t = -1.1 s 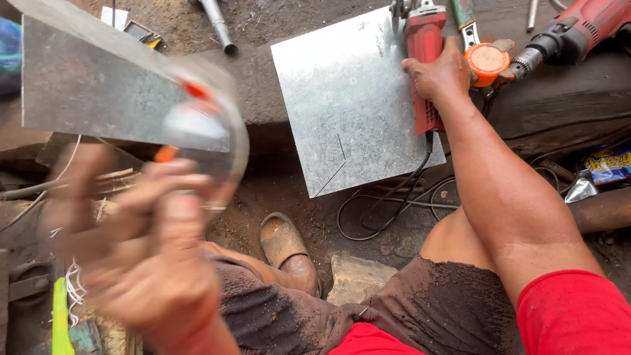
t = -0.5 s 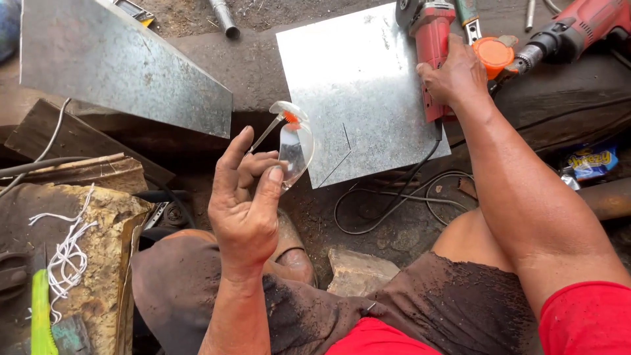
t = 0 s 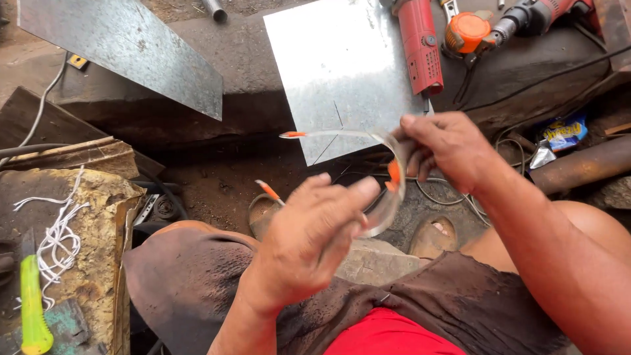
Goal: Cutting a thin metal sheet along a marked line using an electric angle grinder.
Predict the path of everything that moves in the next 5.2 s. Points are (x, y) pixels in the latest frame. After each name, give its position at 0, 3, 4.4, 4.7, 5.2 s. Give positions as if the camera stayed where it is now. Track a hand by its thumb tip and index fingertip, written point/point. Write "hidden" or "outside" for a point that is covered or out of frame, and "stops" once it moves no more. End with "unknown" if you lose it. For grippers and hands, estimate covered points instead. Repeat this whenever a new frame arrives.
red angle grinder: (419, 39) (419, 39) (477, 103) (462, 127) (437, 131)
left hand: (355, 225)/(370, 189) (161, 273)/(177, 267) (439, 223)/(434, 175) (424, 216)/(418, 190) (291, 112)/(285, 110)

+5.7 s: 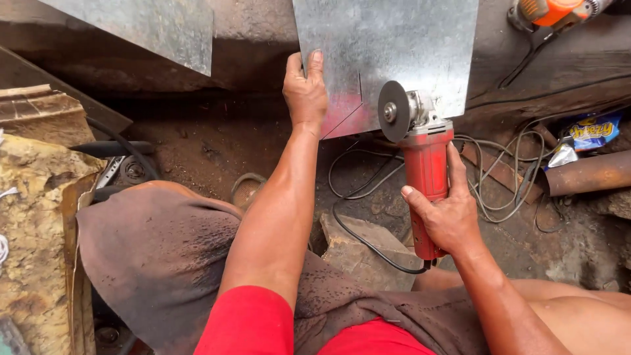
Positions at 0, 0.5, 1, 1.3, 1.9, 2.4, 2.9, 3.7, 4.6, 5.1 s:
red angle grinder: (424, 168) (410, 153) (405, 146) (406, 142) (403, 139) (402, 139) (412, 142) (404, 139) (403, 127) (409, 126)
marked rectangular metal sheet: (385, 44) (384, 53) (385, 58) (385, 58) (385, 59) (384, 60) stops
right hand: (408, 190)/(451, 145) (398, 174)/(434, 128) (395, 170)/(430, 123) (396, 167)/(432, 119) (393, 164)/(430, 116) (394, 164)/(431, 117) (403, 168)/(443, 122) (396, 165)/(431, 117) (394, 154)/(434, 106) (398, 155)/(440, 107)

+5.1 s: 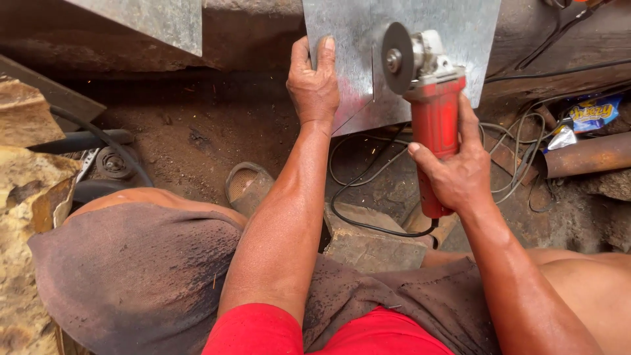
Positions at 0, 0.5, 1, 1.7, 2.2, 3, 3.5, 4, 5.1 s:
red angle grinder: (434, 118) (432, 161) (419, 176) (410, 178) (409, 168) (409, 163) (408, 158) (410, 152) (410, 145)
marked rectangular metal sheet: (400, 43) (391, 84) (394, 94) (393, 94) (393, 93) (393, 88) stops
left hand: (328, 44)/(323, 43) (323, 87)/(318, 102) (327, 85)/(319, 110) (326, 85)/(318, 109) (327, 85)/(320, 106) (327, 85)/(321, 107) (327, 84)/(320, 108) (327, 84)/(322, 106) (327, 84)/(324, 104)
right hand: (416, 147)/(463, 95) (412, 188)/(457, 139) (406, 202)/(444, 154) (398, 199)/(432, 154) (396, 190)/(434, 145) (393, 185)/(434, 140) (394, 182)/(434, 135) (395, 176)/(436, 129) (395, 170)/(436, 123)

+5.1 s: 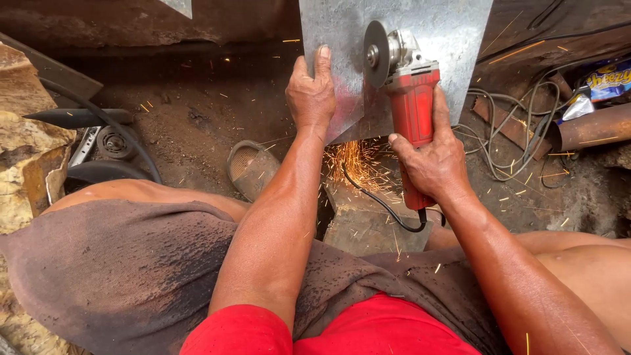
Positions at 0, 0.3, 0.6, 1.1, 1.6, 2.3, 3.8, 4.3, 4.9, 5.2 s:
red angle grinder: (411, 112) (408, 115) (411, 105) (412, 94) (411, 95) (416, 119) (409, 112) (409, 103) (408, 104) (405, 107)
left hand: (322, 50)/(320, 75) (322, 51)/(318, 78) (322, 51)/(318, 78) (322, 51)/(318, 78) (322, 52)/(318, 79) (320, 71)/(318, 92) stops
right hand: (395, 139)/(438, 87) (393, 139)/(437, 88) (394, 132)/(439, 81) (394, 123)/(441, 71) (394, 123)/(440, 72) (397, 148)/(443, 96) (390, 140)/(433, 89) (389, 133)/(434, 81) (386, 135)/(430, 83) (386, 134)/(428, 81)

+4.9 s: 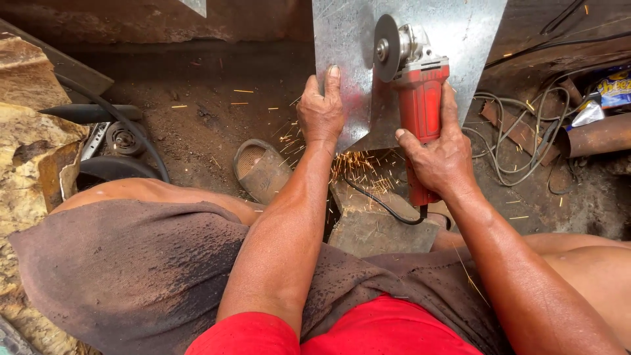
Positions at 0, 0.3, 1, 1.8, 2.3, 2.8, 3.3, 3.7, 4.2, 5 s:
red angle grinder: (419, 106) (416, 109) (419, 96) (431, 114) (419, 113) (420, 102) (418, 104) (417, 105) (419, 97) (418, 92)
left hand: (332, 68)/(330, 91) (333, 67)/(331, 90) (332, 66)/(331, 91) (330, 87)/(330, 109) stops
right hand: (396, 137)/(442, 86) (396, 136)/(441, 84) (399, 127)/(447, 73) (409, 142)/(459, 92) (401, 142)/(446, 91) (399, 133)/(447, 81) (397, 132)/(445, 82) (396, 132)/(442, 82) (397, 126)/(444, 76) (397, 122)/(444, 69)

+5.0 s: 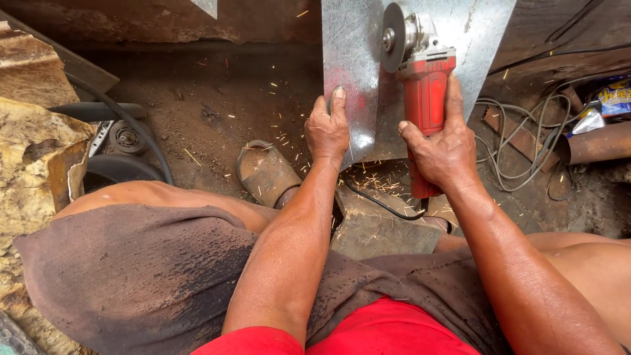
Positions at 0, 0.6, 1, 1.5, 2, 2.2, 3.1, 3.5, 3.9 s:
red angle grinder: (425, 99) (472, 94) (537, 93) (517, 74) (509, 70) (509, 74) (483, 76) (476, 77) (468, 76)
marked rectangular metal sheet: (409, 71) (414, 58) (401, 52) (381, 61) (369, 55) (370, 56) (359, 85) (356, 86) (356, 81)
left hand: (335, 89)/(337, 110) (340, 72)/(338, 97) (324, 47)/(314, 69) (319, 42)/(293, 71) (305, 30)/(276, 56) (307, 30)/(282, 57) outside/(313, 27) outside/(324, 19) (336, 0)/(328, 14)
right hand: (404, 127)/(452, 76) (437, 126)/(509, 70) (492, 126)/(584, 76) (487, 115)/(554, 41) (481, 110)/(531, 42) (486, 115)/(536, 47) (462, 114)/(506, 52) (456, 111)/(495, 52) (449, 107)/(486, 50)

